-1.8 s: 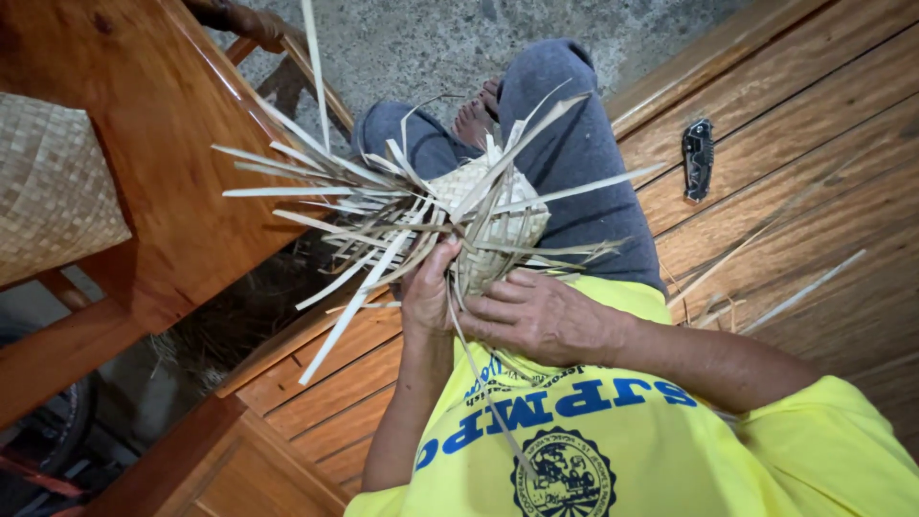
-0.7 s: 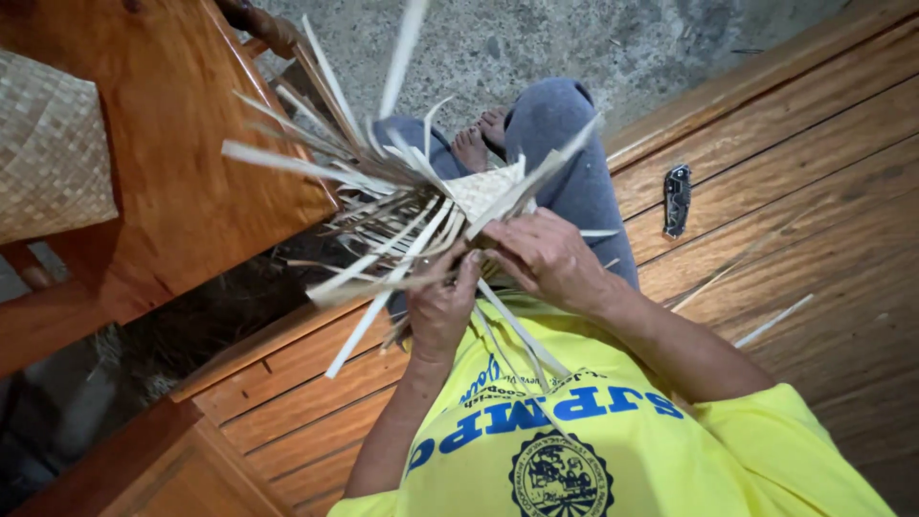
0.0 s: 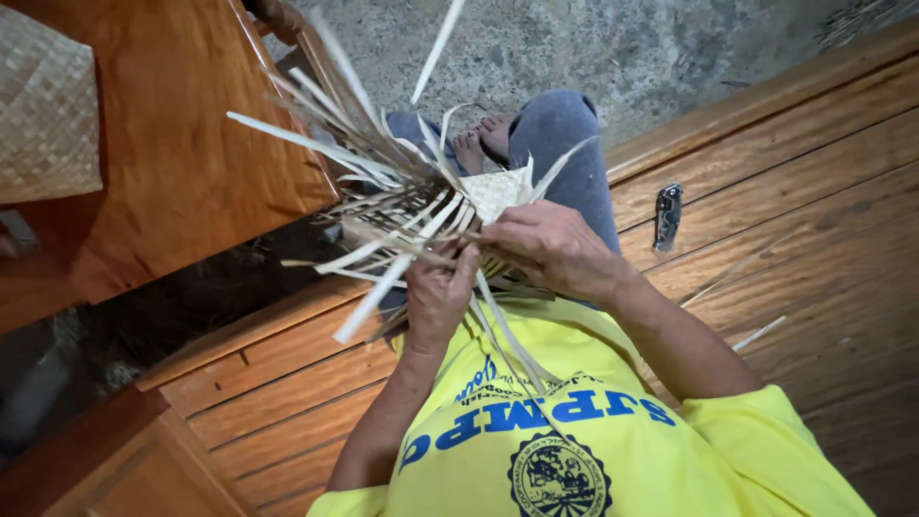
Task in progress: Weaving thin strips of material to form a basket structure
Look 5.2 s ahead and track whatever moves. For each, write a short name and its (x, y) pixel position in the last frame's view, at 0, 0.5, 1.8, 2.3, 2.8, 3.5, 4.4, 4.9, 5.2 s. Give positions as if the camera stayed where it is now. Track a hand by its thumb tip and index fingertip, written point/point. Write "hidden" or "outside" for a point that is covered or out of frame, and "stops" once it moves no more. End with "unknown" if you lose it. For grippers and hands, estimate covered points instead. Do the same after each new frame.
partly woven palm-strip basket: (471, 213) (473, 214) (462, 209) (459, 216) (456, 211) (452, 207) (455, 207) stops
left hand: (479, 253)/(474, 244) (482, 254)/(469, 238) (462, 242)/(467, 241) (452, 265)/(456, 256) (445, 275)/(449, 263) (456, 277)/(447, 272) (449, 273)/(447, 269) (454, 264)/(450, 256) (452, 267)/(455, 263)
right hand: (492, 248)/(484, 240) (512, 275)/(500, 267) (481, 244)/(474, 235) (477, 253)/(478, 240) (457, 279)/(444, 276) (436, 261)/(446, 252) (450, 255)/(467, 250) (469, 275)/(452, 273) (480, 274)/(453, 258)

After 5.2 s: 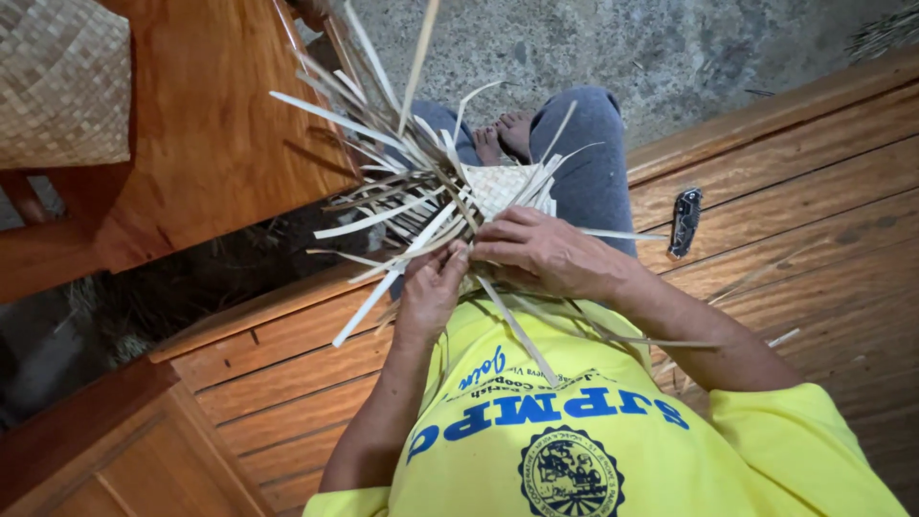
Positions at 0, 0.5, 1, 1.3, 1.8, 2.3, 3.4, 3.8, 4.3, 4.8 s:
left hand: (464, 261)/(467, 257) (466, 262)/(469, 249) (457, 271)/(462, 258) (473, 242)/(461, 245) (476, 254)/(471, 252) (479, 242)/(479, 248) (481, 244)/(484, 227) (502, 245)/(499, 233) (497, 248)/(492, 246) (498, 247)/(490, 246)
right hand: (494, 267)/(468, 250) (490, 264)/(475, 257) (482, 257)/(507, 251) (487, 268)/(499, 264) (477, 236)/(490, 223) (503, 264)/(480, 259) (504, 228)/(528, 229) (504, 240)/(518, 228) (507, 242)/(523, 236) (504, 243)/(522, 237)

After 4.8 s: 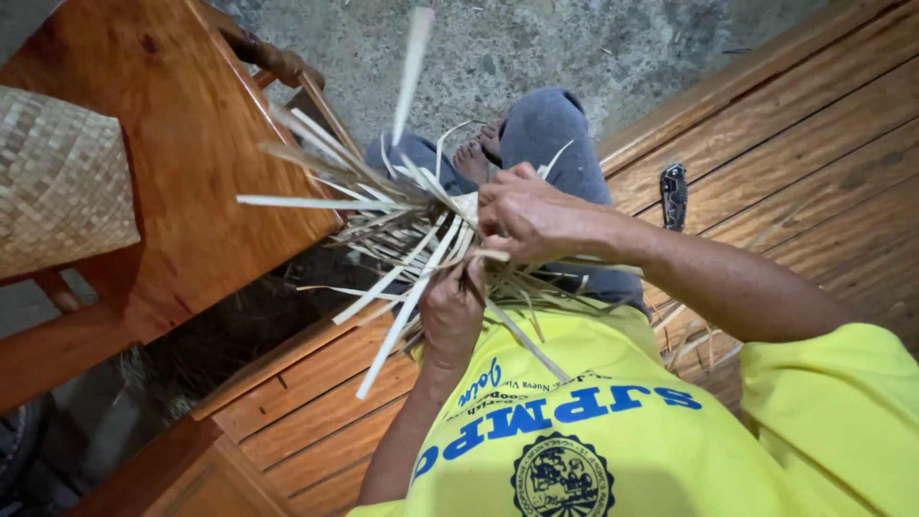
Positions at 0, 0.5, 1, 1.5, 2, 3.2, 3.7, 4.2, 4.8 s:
partly woven palm-strip basket: (461, 218) (464, 216) (460, 219) (458, 221) (455, 221) (452, 218) (486, 180) (460, 192) (519, 189)
left hand: (483, 259)/(476, 258) (479, 257)/(473, 262) (479, 246)/(473, 264) (467, 264)/(471, 260) (470, 264)/(467, 254) (464, 249)/(452, 255) (467, 232)/(453, 220) (465, 242)/(445, 233) (525, 242)/(528, 232)
right hand: (487, 254)/(505, 244) (489, 250)/(512, 247) (494, 266)/(487, 250) (488, 263)/(476, 257) (492, 253)/(486, 248) (471, 237)/(473, 229) (484, 247)/(480, 241) (469, 250)/(460, 243) (534, 247)/(530, 229)

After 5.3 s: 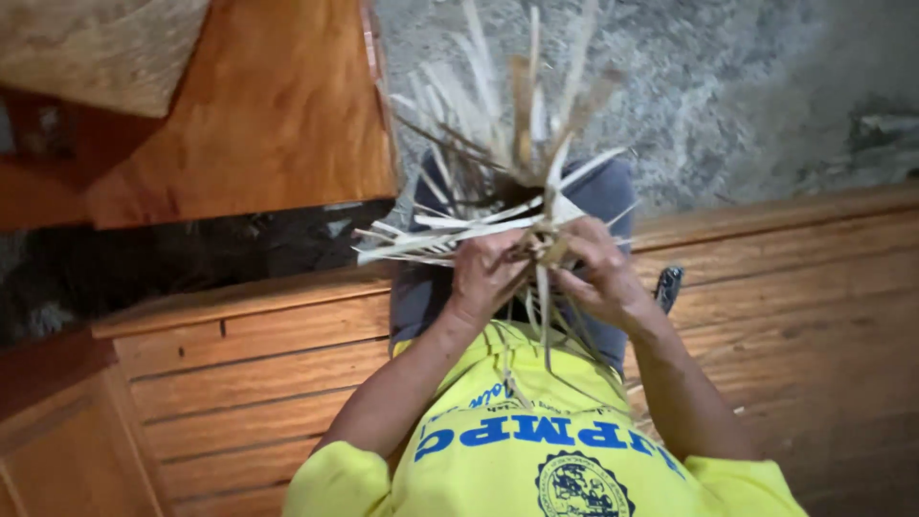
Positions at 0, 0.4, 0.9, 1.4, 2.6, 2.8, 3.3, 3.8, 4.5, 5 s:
partly woven palm-strip basket: (538, 220) (502, 222) (482, 219) (483, 220) (479, 225) (479, 222) stops
left hand: (531, 256)/(531, 251) (501, 254)/(494, 256) (478, 241)/(476, 254) (468, 277)/(462, 278) (455, 279)/(458, 273) (452, 280)/(457, 272) (455, 284)/(454, 280) (453, 266)/(453, 269) (451, 267)/(452, 266) (443, 269)/(451, 256)
right hand: (549, 272)/(555, 262) (491, 310)/(482, 311) (483, 260)/(475, 249) (488, 258)/(481, 241) (484, 282)/(497, 279) (469, 286)/(454, 277) (442, 260)/(457, 255) (497, 218)/(520, 238) (467, 268)/(455, 255) (470, 282)/(456, 277)

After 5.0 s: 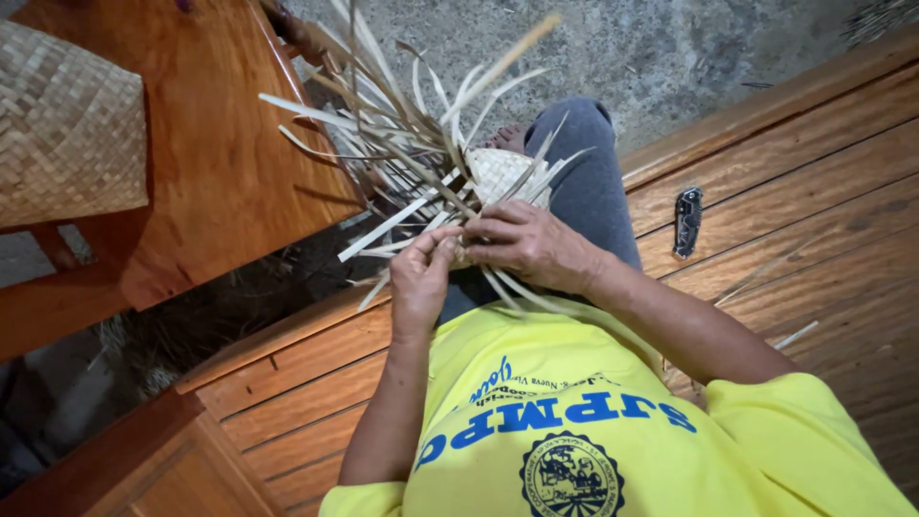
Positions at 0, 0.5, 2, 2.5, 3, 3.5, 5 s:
left hand: (449, 243)/(457, 230) (458, 254)/(461, 244) (468, 246)/(469, 238) (463, 241)/(467, 247) (466, 239)/(472, 241) (463, 240)/(468, 234) (460, 250)/(466, 247)
right hand: (479, 257)/(464, 252) (458, 234)/(458, 232) (492, 239)/(488, 220) (497, 262)/(489, 251) (498, 258)/(499, 243) (505, 257)/(493, 255) (524, 260)/(498, 247)

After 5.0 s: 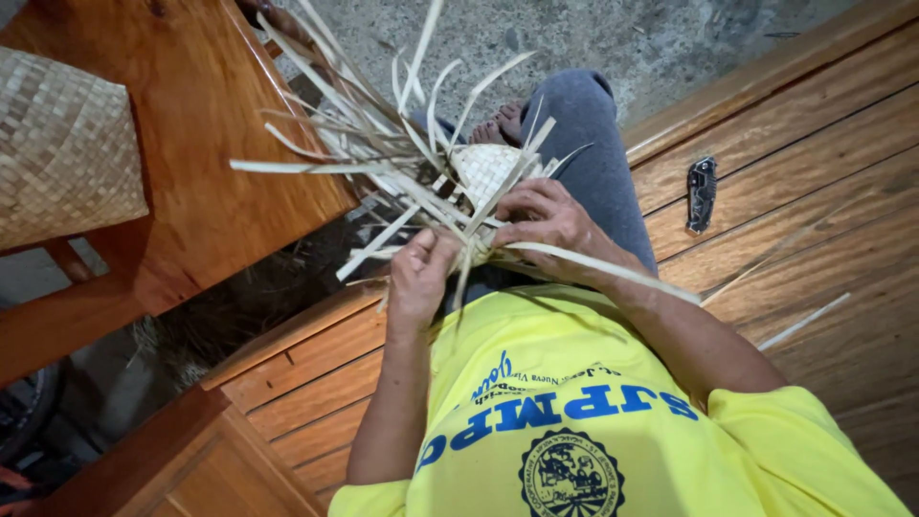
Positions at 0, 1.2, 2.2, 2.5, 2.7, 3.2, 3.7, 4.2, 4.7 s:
left hand: (455, 242)/(460, 239) (460, 248)/(454, 234) (443, 241)/(446, 241) (438, 245)/(442, 233) (448, 258)/(438, 250) (452, 251)/(445, 244) (456, 235)/(465, 236) (475, 240)/(466, 224) (482, 251)/(470, 234)
right hand: (516, 252)/(492, 239) (481, 243)/(455, 222) (480, 251)/(471, 247) (475, 248)/(467, 241) (469, 250)/(461, 235) (476, 267)/(463, 265) (500, 284)/(492, 276) (504, 255)/(489, 232) (473, 224)/(484, 214)

